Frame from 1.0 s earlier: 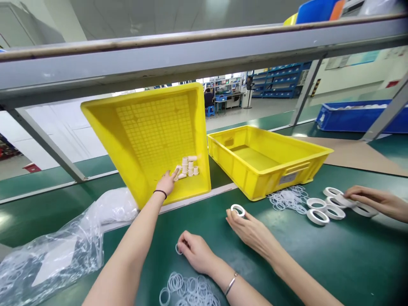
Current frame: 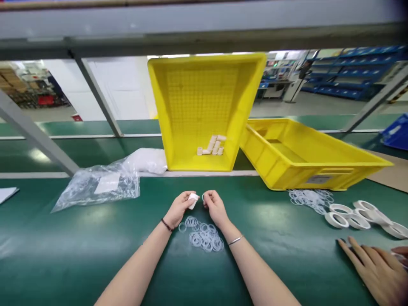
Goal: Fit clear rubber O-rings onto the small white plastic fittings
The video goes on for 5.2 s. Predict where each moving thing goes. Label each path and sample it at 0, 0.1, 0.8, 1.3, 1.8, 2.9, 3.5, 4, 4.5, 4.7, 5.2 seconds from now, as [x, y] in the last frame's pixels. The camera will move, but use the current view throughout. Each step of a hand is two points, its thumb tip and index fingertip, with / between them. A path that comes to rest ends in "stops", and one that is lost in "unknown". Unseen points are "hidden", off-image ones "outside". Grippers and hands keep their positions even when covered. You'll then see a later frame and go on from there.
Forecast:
small white plastic fitting: [193, 201] [192, 202] [193, 210] [195, 208] [191, 205] [257, 193] [256, 196] [256, 196] [256, 196] [256, 196] hidden
small white plastic fitting: [200, 151] [200, 151] [200, 151] [200, 151] [200, 151] [200, 151] [200, 151] [200, 151] [200, 151] [200, 151] [192, 171]
clear rubber O-ring: [204, 200] [203, 204] [198, 205] [199, 206] [192, 200] hidden hidden hidden hidden hidden hidden
clear rubber O-ring: hidden hidden hidden hidden hidden hidden hidden [191, 220] [198, 206] [199, 205] [201, 200]
left hand: [194, 201]/[193, 195] [196, 202]/[196, 197] [201, 212]/[198, 211] [199, 211]/[197, 203] [189, 198]/[191, 197] [187, 206]/[188, 198] [187, 206]/[188, 198] [187, 204]/[188, 196] [197, 160]/[198, 150] [198, 156]/[200, 149] [191, 167]/[193, 168]
right hand: [204, 196]/[204, 199] [204, 197]/[204, 201] [198, 203]/[199, 199] [199, 200]/[201, 204] [195, 203]/[194, 200] [251, 193]/[260, 184] [189, 225]/[187, 214] [191, 220]/[192, 220] [198, 203]/[198, 205] [199, 202]/[199, 203] [202, 195]/[203, 199]

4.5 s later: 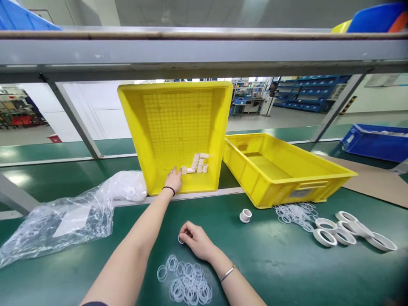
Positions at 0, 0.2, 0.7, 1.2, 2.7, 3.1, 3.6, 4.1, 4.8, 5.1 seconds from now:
small white plastic fitting: [184, 170] [185, 170] [176, 194] [174, 239] [180, 246] [174, 241] [175, 239] [177, 232] [254, 213] [253, 215]
clear rubber O-ring: [181, 239] [182, 237] [184, 231] [183, 234] [183, 243] [175, 238] [174, 233] hidden hidden hidden
left hand: [181, 180]/[183, 169] [183, 175]/[184, 167] [174, 190]/[176, 190] [172, 229]/[176, 230] [181, 251]/[182, 239] [173, 235]/[174, 236] [171, 232]/[174, 233] [167, 229]/[171, 228] [170, 235]/[172, 225] [170, 236]/[172, 225]
right hand: [181, 236]/[181, 238] [182, 234]/[183, 235] [185, 225]/[187, 229] [183, 229]/[185, 232] [182, 232]/[185, 235] [176, 246]/[174, 239] [179, 240]/[176, 237] [172, 253]/[177, 230] [246, 215]/[258, 207] [189, 237]/[186, 229]

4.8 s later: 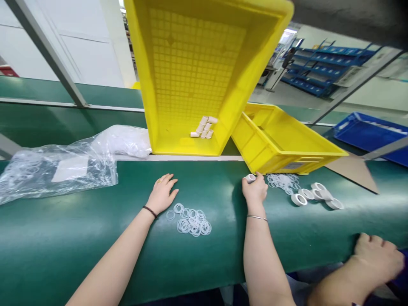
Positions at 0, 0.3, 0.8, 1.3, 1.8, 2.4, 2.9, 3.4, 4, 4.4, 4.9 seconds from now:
small white plastic fitting: hidden hidden hidden hidden hidden [210, 138] [179, 175] [176, 187] [173, 195] [169, 192] [176, 196]
small white plastic fitting: hidden hidden hidden hidden hidden [216, 152] [222, 163] [213, 167] [185, 193] [182, 190] [184, 194]
clear rubber O-ring: hidden hidden [179, 208] [190, 197] [189, 198] [192, 191] hidden hidden [191, 195] [192, 192] [187, 195]
left hand: [176, 190]/[178, 182] [176, 191]/[178, 182] [176, 191]/[179, 183] [203, 133]/[209, 120] [213, 125]/[216, 117] [211, 142]/[209, 137] [182, 175]/[179, 171] [180, 192]/[173, 184] [187, 198]/[179, 196] [185, 195]/[175, 191] [189, 201]/[185, 190]
right hand: [246, 179]/[258, 173] [197, 192]/[194, 186] [180, 211]/[178, 208] [186, 196]/[184, 195] [185, 197]/[182, 195] [189, 189]/[188, 185] [212, 173]/[211, 175] [207, 175]/[206, 177] [188, 193]/[188, 195] [193, 187]/[195, 188] [187, 193]/[189, 195]

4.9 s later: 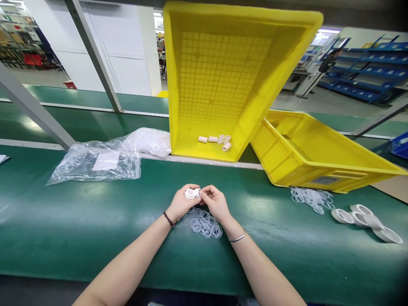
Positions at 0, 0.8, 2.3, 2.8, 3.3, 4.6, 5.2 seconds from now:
small white plastic fitting: [190, 194] [190, 194] [195, 204] [186, 192] [186, 196] [186, 189] [184, 187]
small white plastic fitting: [198, 194] [198, 192] [203, 199] [199, 191] [197, 195] [252, 180] [250, 187]
left hand: [203, 199]/[199, 189] [201, 197]/[199, 190] [203, 203]/[207, 194] [199, 194]/[197, 189] [197, 192]/[194, 190] [187, 183]/[187, 183] [184, 183]/[185, 180]
right hand: [200, 192]/[202, 194] [203, 197]/[204, 196] [206, 190]/[207, 192] [203, 198]/[200, 193] [201, 199]/[200, 197] [242, 181]/[247, 175] [203, 199]/[200, 199]

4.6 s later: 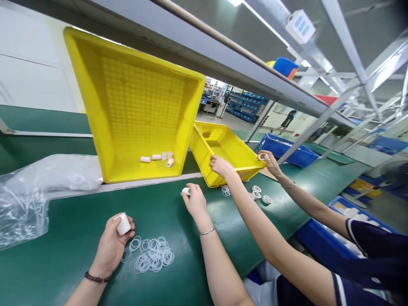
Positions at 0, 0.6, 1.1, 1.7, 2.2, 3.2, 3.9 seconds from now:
small white plastic fitting: [122, 224] [121, 222] [124, 222] [135, 229] [138, 233] [135, 228] [188, 193]
small white plastic fitting: [186, 192] [181, 201] [181, 201] hidden hidden hidden hidden
clear rubber O-ring: hidden [131, 245] [133, 244] [140, 223] [144, 228] [137, 220] hidden
left hand: [123, 217]/[124, 216] [120, 218]/[122, 213] [125, 219]/[126, 216] [143, 228]/[140, 222] [146, 237]/[144, 230] [132, 218]/[137, 219] [138, 228]/[138, 218]
right hand: [183, 194]/[186, 187] [146, 228]/[142, 230] [134, 241]/[130, 242] [145, 221]/[140, 220] [143, 221]/[146, 218] [143, 222]/[144, 219] [183, 192]/[187, 187]

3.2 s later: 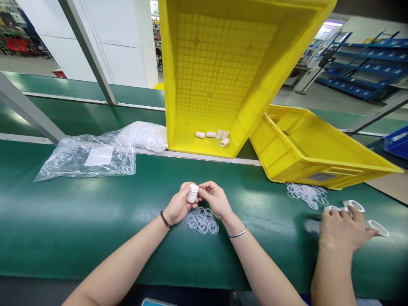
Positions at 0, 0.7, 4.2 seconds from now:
small white plastic fitting: [193, 193] [246, 178] hidden
left hand: [192, 184]/[194, 186] [192, 193]/[193, 185] unknown
right hand: [199, 190]/[200, 188] [241, 176]/[246, 171] [205, 190]/[204, 188]

